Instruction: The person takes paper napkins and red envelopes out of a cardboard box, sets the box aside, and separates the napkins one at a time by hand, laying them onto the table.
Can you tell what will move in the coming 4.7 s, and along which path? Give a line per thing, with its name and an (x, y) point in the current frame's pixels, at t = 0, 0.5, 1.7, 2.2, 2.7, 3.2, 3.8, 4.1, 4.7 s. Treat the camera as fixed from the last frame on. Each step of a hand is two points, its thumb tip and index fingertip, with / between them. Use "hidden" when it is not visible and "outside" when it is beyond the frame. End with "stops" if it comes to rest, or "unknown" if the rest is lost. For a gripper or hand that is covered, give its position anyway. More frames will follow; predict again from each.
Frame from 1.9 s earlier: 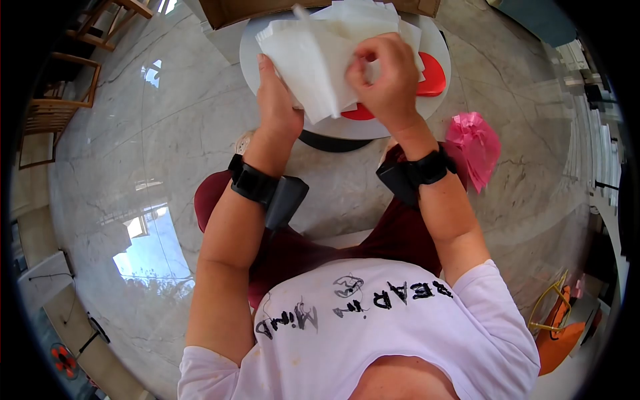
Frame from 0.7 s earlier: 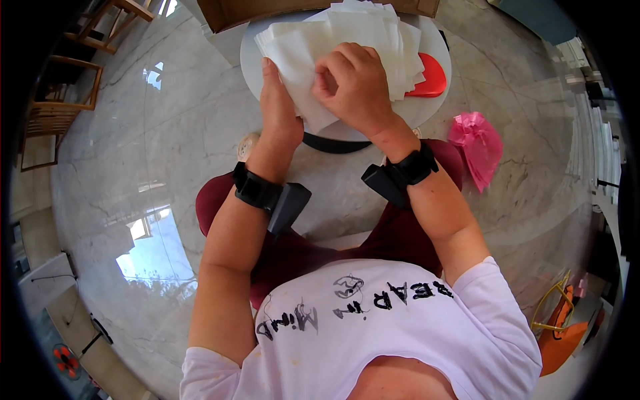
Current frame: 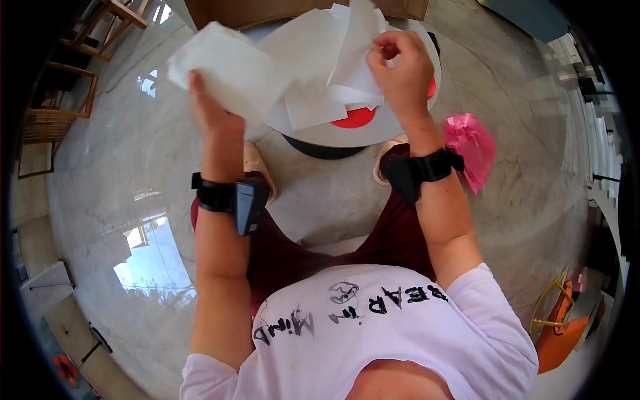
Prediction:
stack of white paper napkins: (230, 72) (261, 71) (280, 65) (299, 66) (281, 62) (292, 68) (267, 65) (289, 66) (284, 68)
white paper napkin: hidden hidden hidden hidden hidden (302, 68) (344, 55) hidden hidden
left hand: (192, 71)/(209, 59) (222, 66)/(239, 56) (257, 60)/(267, 56) (277, 61)/(292, 58) (258, 64)/(282, 55) (256, 62)/(277, 56) (236, 65)/(256, 58) (250, 64)/(273, 58) (251, 66)/(274, 58)
right hand: (374, 49)/(377, 44) (337, 66)/(341, 55) (378, 41)/(385, 36) (327, 75)/(331, 63) (352, 54)/(357, 51) (331, 70)/(341, 58) (372, 49)/(380, 46) (337, 65)/(348, 56) (356, 49)/(364, 46)

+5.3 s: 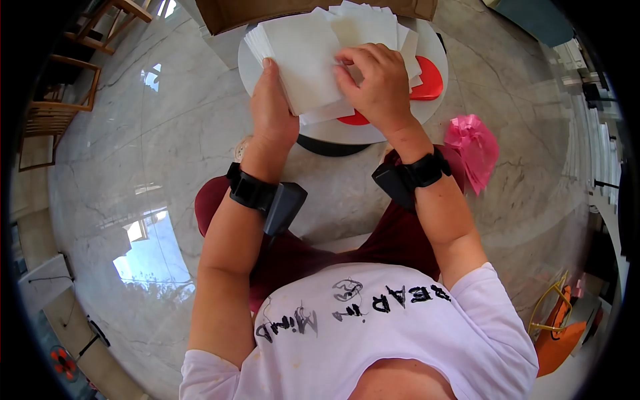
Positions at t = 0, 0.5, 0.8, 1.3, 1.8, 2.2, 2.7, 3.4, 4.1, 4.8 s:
stack of white paper napkins: (302, 62) (296, 65) (273, 57) (310, 67) (301, 64) (308, 66) (293, 67) (299, 67) (301, 69) (304, 70)
white paper napkin: hidden (327, 61) (366, 52) hidden hidden hidden hidden hidden hidden hidden
white paper napkin: hidden hidden hidden (318, 67) (331, 60) hidden hidden hidden hidden hidden
left hand: (267, 58)/(287, 54) (262, 61)/(278, 59) (236, 63)/(254, 57) (279, 61)/(298, 58) (279, 62)/(296, 60) (268, 61)/(290, 58) (267, 63)/(289, 61) (266, 62)/(290, 60) (266, 61)/(288, 58) (269, 63)/(293, 63)
right hand: (341, 67)/(344, 60) (366, 59)/(371, 57) (390, 50)/(395, 46) (339, 69)/(343, 66) (360, 61)/(365, 57) (356, 59)/(360, 51) (356, 60)/(360, 61) (337, 69)/(337, 65) (334, 69)/(335, 63) (334, 72)/(338, 71)

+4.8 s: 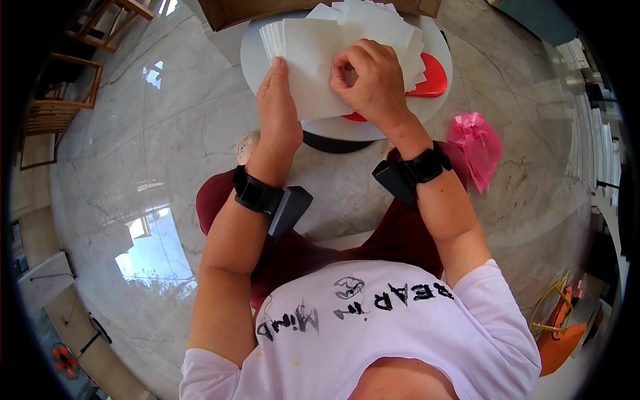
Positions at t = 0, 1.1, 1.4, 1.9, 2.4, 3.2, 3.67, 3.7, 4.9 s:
stack of white paper napkins: (308, 66) (307, 65) (284, 61) (303, 66) (252, 56) (276, 56) (305, 64) (304, 64) (296, 62)
white paper napkin: hidden (315, 65) (346, 55) hidden hidden hidden hidden hidden hidden
white paper napkin: hidden hidden hidden (315, 66) (363, 42) hidden hidden hidden hidden
left hand: (273, 59)/(298, 60) (271, 58)/(294, 56) (248, 61)/(264, 57) (270, 58)/(292, 55) (222, 63)/(235, 55) (246, 56)/(265, 49) (274, 57)/(293, 52) (273, 56)/(293, 51) (260, 58)/(281, 50)
right hand: (339, 68)/(343, 67) (341, 65)/(343, 63) (367, 50)/(372, 48) (335, 70)/(337, 67) (388, 49)/(390, 47) (382, 48)/(383, 36) (341, 64)/(344, 61) (343, 62)/(345, 60) (334, 66)/(337, 52)

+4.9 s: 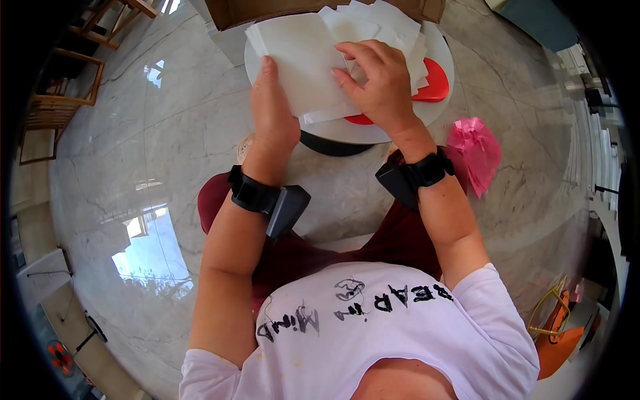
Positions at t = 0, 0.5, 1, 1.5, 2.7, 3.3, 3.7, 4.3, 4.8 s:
stack of white paper napkins: (300, 64) (304, 66) (292, 60) (309, 66) (296, 60) (301, 61) (316, 63) (325, 66) (311, 62)
white paper napkin: hidden (324, 62) (374, 42) hidden hidden hidden hidden hidden hidden
left hand: (264, 59)/(285, 51) (277, 61)/(297, 55) (253, 58)/(273, 50) (281, 59)/(303, 54) (263, 54)/(285, 45) (261, 57)/(283, 50) (285, 55)/(320, 45) (304, 61)/(324, 58) (327, 70)/(322, 58)
right hand: (338, 68)/(341, 55) (356, 65)/(358, 63) (369, 57)/(375, 48) (354, 67)/(356, 65) (355, 59)/(368, 39) (365, 58)/(377, 40) (336, 75)/(342, 55) (355, 68)/(355, 64) (342, 69)/(349, 62)

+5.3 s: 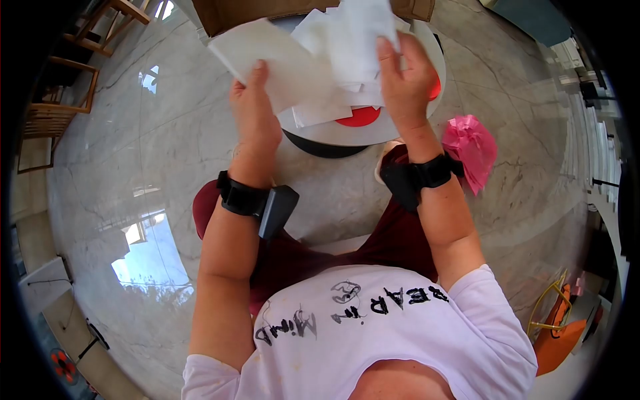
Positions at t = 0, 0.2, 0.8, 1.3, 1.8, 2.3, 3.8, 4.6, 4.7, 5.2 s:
stack of white paper napkins: (268, 62) (248, 63) (298, 65) (302, 65) (304, 71) (278, 70) (302, 65) (282, 66) (278, 63) (305, 67)
white paper napkin: hidden hidden hidden hidden (310, 71) (346, 46) hidden hidden hidden hidden
white paper napkin: hidden hidden hidden hidden hidden hidden hidden (342, 48) (354, 40) hidden
left hand: (261, 62)/(262, 57) (237, 61)/(238, 56) (260, 58)/(298, 45) (263, 58)/(302, 50) (265, 60)/(306, 48) (247, 68)/(263, 58) (272, 67)/(303, 50) (260, 69)/(286, 49) (249, 70)/(272, 50) (266, 68)/(291, 54)
right hand: (378, 44)/(380, 33) (394, 40)/(396, 29) (333, 69)/(337, 53) (341, 69)/(345, 65) (348, 63)/(354, 59) (384, 43)/(392, 40) (336, 66)/(344, 59) (371, 43)/(379, 42) (380, 42)/(390, 38) (350, 51)/(354, 48)

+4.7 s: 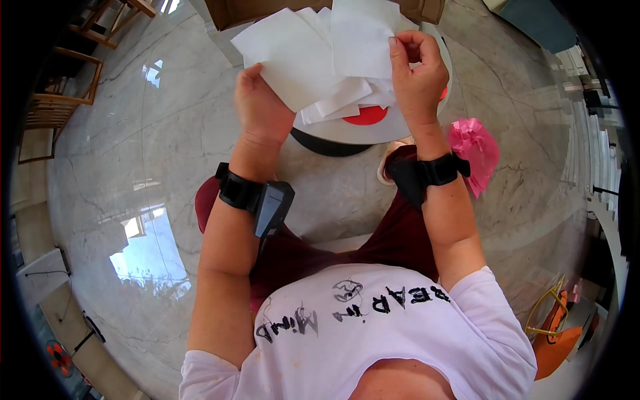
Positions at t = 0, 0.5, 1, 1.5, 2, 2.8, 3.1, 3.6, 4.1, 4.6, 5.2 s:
stack of white paper napkins: (286, 58) (314, 63) (399, 43) (359, 53) (345, 63) (332, 68) (330, 62) (333, 61) (288, 52) (331, 54) (340, 56)
white paper napkin: hidden hidden (330, 69) (311, 68) hidden hidden hidden hidden hidden hidden hidden
white paper napkin: hidden hidden hidden hidden hidden hidden hidden (340, 68) (382, 52) hidden hidden
left hand: (256, 63)/(280, 44) (274, 63)/(300, 49) (300, 64)/(310, 54) (288, 48)/(284, 35) (296, 53)/(329, 51) (302, 56)/(321, 53) (299, 53)/(315, 49) (320, 59)/(325, 54) (249, 56)/(267, 45) (289, 50)/(299, 48) (306, 57)/(298, 53)
right hand: (389, 41)/(400, 38) (360, 49)/(364, 46) (428, 36)/(429, 32) (396, 41)/(391, 34) (377, 44)/(372, 36) (332, 67)/(350, 45) (334, 62)/(358, 37) (337, 58)/(349, 44) (424, 33)/(438, 22) (363, 45)/(363, 46) (369, 45)/(371, 40)

